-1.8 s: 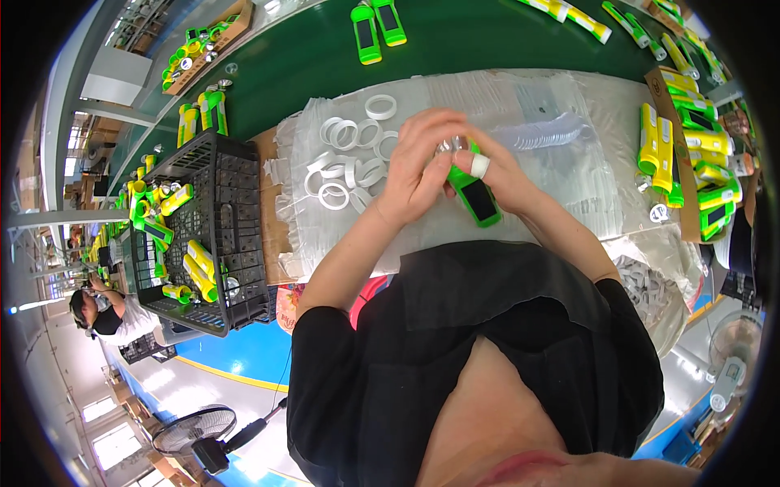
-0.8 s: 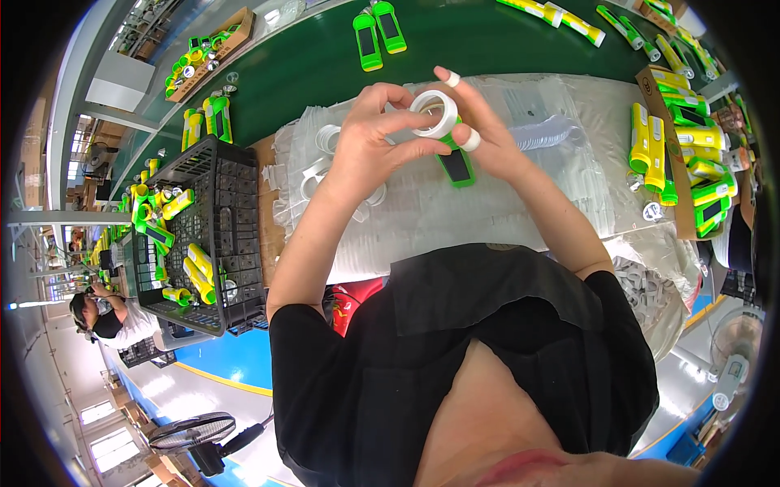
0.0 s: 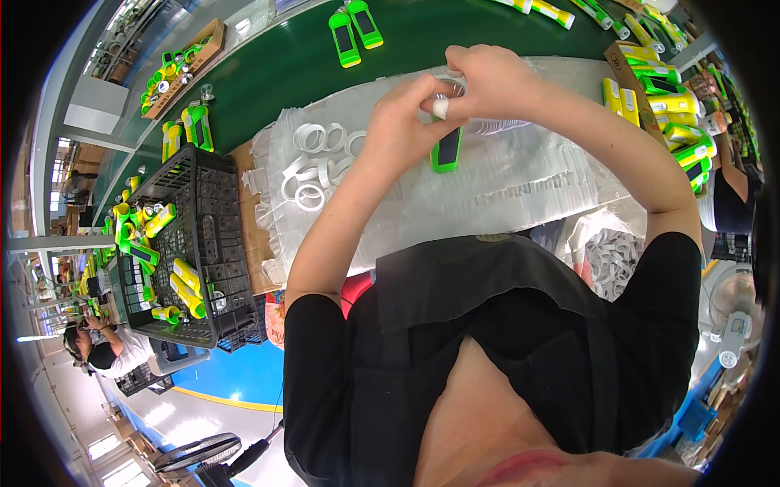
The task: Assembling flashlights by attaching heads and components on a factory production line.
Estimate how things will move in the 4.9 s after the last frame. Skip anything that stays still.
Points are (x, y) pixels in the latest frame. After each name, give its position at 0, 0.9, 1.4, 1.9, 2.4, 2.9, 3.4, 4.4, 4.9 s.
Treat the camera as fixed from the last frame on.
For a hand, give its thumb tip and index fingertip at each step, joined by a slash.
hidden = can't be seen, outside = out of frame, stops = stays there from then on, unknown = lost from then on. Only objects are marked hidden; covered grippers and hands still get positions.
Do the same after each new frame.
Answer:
green and yellow flashlight: (446, 136) (465, 152) (457, 102) outside (503, 1) stops
green and yellow flashlight: (364, 23) (364, 23) (364, 23) (364, 23) (460, 25) (491, 166) (535, 180) (447, 167) (437, 114)
white plastic ring: (445, 94) (462, 97) (498, 77) (507, 2) (505, 9) stops
left hand: (462, 120)/(448, 94) (471, 117)/(454, 92) (471, 174)/(464, 93) (422, 44)/(408, 17) (469, 113)/(466, 91) (430, 117)/(442, 103) (467, 123)/(465, 98) (431, 152)/(445, 134) (376, 144)/(379, 118)
right hand: (444, 111)/(465, 80) (444, 104)/(456, 74) (493, 106)/(475, 69) outside/(503, 3) (448, 34)/(439, 50) (465, 150)/(434, 142) (492, 133)/(466, 127) (435, 147)/(416, 147) (419, 115)/(410, 93)

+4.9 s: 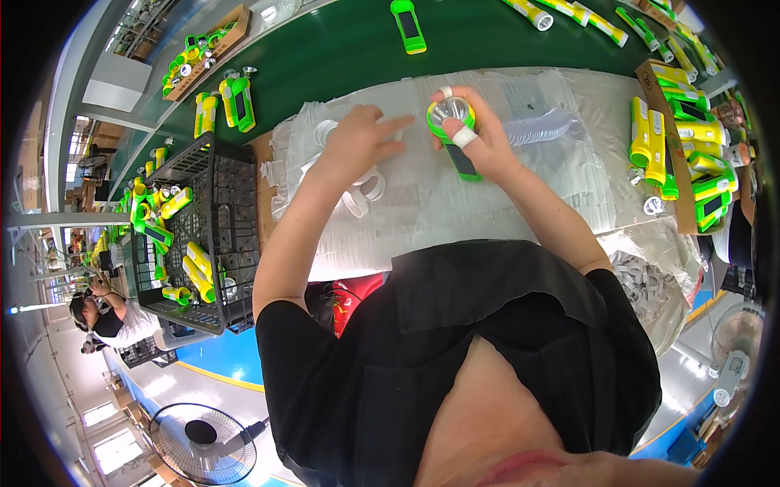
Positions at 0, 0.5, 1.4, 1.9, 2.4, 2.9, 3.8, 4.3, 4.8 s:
green and yellow flashlight: (457, 140) (443, 141) (464, 146) (476, 145) (484, 145) (485, 148) (487, 147) (493, 34) (541, 8)
green and yellow flashlight: (408, 26) (408, 26) (408, 26) (408, 26) (408, 26) (408, 26) (408, 26) (408, 26) (474, 38)
white plastic ring: (388, 134) (476, 64) (445, 107) (476, 111) (493, 109) (495, 107) (511, 120) (522, 33) (559, 20)
left hand: (397, 145)/(403, 119) (475, 89)/(466, 73) (453, 144)/(449, 111) (488, 142)/(478, 112) (502, 142)/(496, 112) (500, 134)/(495, 105) (495, 175)/(488, 91) (487, 61)/(478, 25) (492, 85)/(489, 59)
right hand: (442, 122)/(435, 98) (424, 147)/(422, 115) (454, 121)/(450, 75) (496, 124)/(485, 100) (509, 131)/(508, 101) (489, 111)/(504, 83) (509, 140)/(511, 101) (515, 23)/(518, 23) (490, 27)/(497, 38)

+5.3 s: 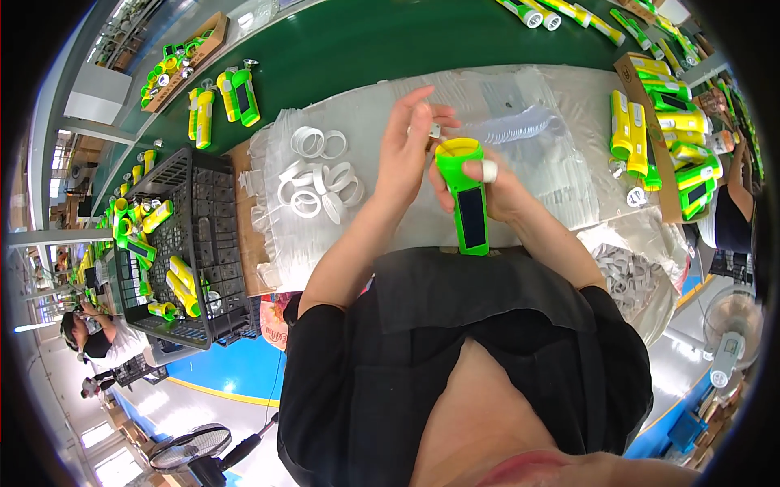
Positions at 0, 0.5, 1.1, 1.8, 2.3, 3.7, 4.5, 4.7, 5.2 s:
green and yellow flashlight: (467, 195) (487, 225) (521, 195) (436, 149) (428, 138) (445, 175) (459, 154) (457, 149) (445, 179)
white plastic ring: (333, 144) (333, 144) (333, 144) (351, 113) (368, 86) (481, 118) (474, 103) (467, 103) (445, 129)
left hand: (418, 100)/(430, 87) (485, 160)/(501, 162) (478, 141)/(473, 108) (390, 119)/(387, 81) (372, 105)/(363, 88) (495, 138)/(479, 112) (481, 129)/(469, 102) (475, 128)/(462, 101) (428, 114)/(437, 98)
right hand: (469, 151)/(433, 150) (468, 164)/(448, 157) (517, 145)/(492, 137) (428, 115)/(413, 99) (407, 116)/(401, 96) (499, 119)/(487, 93) (461, 119)/(482, 89) (459, 106)/(469, 79) (421, 207)/(418, 197)

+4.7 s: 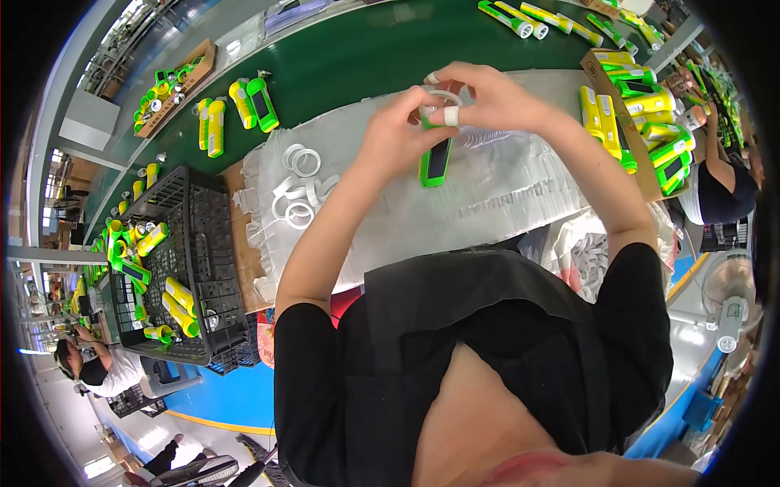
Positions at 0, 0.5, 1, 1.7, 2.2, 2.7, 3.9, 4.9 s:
green and yellow flashlight: (436, 149) (420, 178) (421, 19) (481, 30) stops
green and yellow flashlight: (591, 112) (591, 112) (590, 106) (538, 120) (463, 175) (470, 196) (446, 199) (409, 147)
white plastic ring: (441, 106) (407, 132) (410, 18) (492, 37) stops
white plastic ring: (306, 162) (306, 162) (306, 162) (306, 162) (306, 162) (306, 162) (306, 162) (380, 111)
left hand: (451, 132)/(438, 107) (407, 117)/(414, 103) (436, 21)/(417, 4) (514, 162)/(515, 114) (432, 167)/(422, 136) (465, 168)/(474, 146) (426, 170)/(441, 151) (393, 139)/(385, 118)
right hand: (435, 113)/(443, 88) (408, 207)/(404, 201) (567, 124)/(587, 108) (556, 141)/(575, 104) (440, 172)/(439, 147) (442, 177)/(429, 159) (428, 169)/(410, 164) (389, 129)/(379, 109)

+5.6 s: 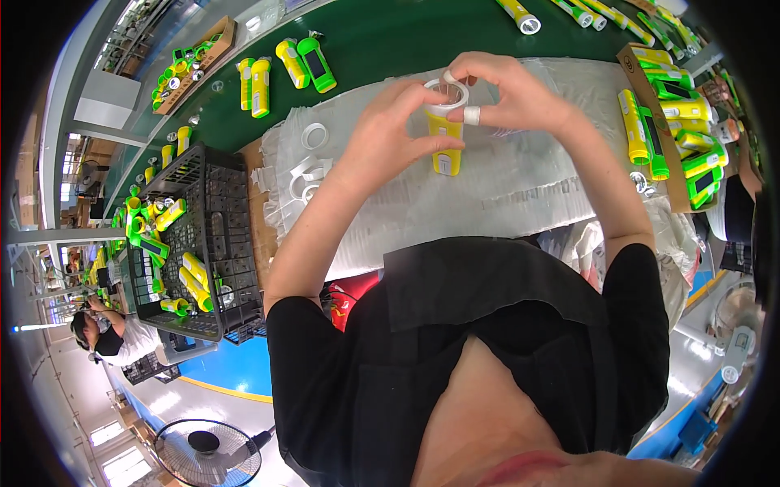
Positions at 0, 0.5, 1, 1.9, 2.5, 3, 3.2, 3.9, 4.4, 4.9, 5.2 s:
green and yellow flashlight: (446, 134) (452, 139) (452, 140) (467, 180) (431, 61) (452, 148) (435, 137) (460, 95) (458, 107) (460, 149) (452, 128)
white plastic ring: (446, 95) (459, 98) (458, 95) (451, 158) (412, 39) (416, 109) (394, 99) (430, 39) (444, 83) (450, 125) (442, 107)
left hand: (455, 139)/(444, 100) (472, 129)/(455, 102) (474, 126)/(454, 98) (484, 214)/(502, 175) (418, 39)/(432, 45) (419, 105)/(444, 99) (418, 97)/(433, 89) (420, 49)/(421, 33) (463, 112)/(461, 51) (486, 144)/(475, 113) (482, 135)/(473, 95)
right hand: (462, 111)/(447, 82) (465, 115)/(473, 86) (464, 101)/(494, 84) (461, 257)/(438, 240) (426, 100)/(428, 117) (478, 196)/(454, 210) (419, 179)/(419, 161) (491, 79)/(433, 104) (442, 149)/(442, 137) (443, 184)/(436, 123) (444, 171)/(428, 138)

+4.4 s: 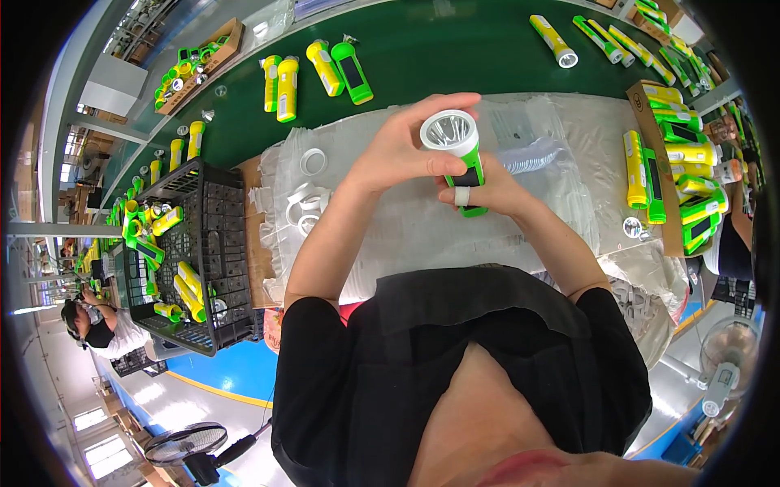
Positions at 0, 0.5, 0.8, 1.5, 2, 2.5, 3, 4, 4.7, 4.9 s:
green and yellow flashlight: (461, 164) (457, 211) (452, 187) (523, 29) (536, 63) stops
green and yellow flashlight: (351, 72) (351, 72) (351, 72) (390, 72) (478, 227) (440, 268) (470, 232) (537, 236) (482, 228) (481, 226)
white plastic ring: (448, 133) (450, 180) (444, 160) (522, 52) (538, 63) stops
white plastic ring: (310, 225) (310, 225) (310, 225) (310, 225) (310, 225) (310, 225) (327, 224) (357, 188) stops
left hand: (465, 167)/(470, 94) (484, 200)/(477, 166) (482, 190)/(477, 146) (409, 109)/(407, 90) (470, 158)/(478, 132) (458, 219)/(472, 200) (330, 193)/(323, 168) (493, 175)/(496, 138) (459, 200)/(480, 173) (454, 198)/(476, 170)
right hand: (441, 192)/(441, 178) (438, 227)/(438, 161) (440, 214)/(428, 176) (509, 51)/(505, 41) (469, 202)/(453, 190) (429, 225)/(416, 204) (473, 191)/(457, 171) (538, 206)/(516, 176) (464, 208)/(448, 185) (469, 207)/(450, 181)

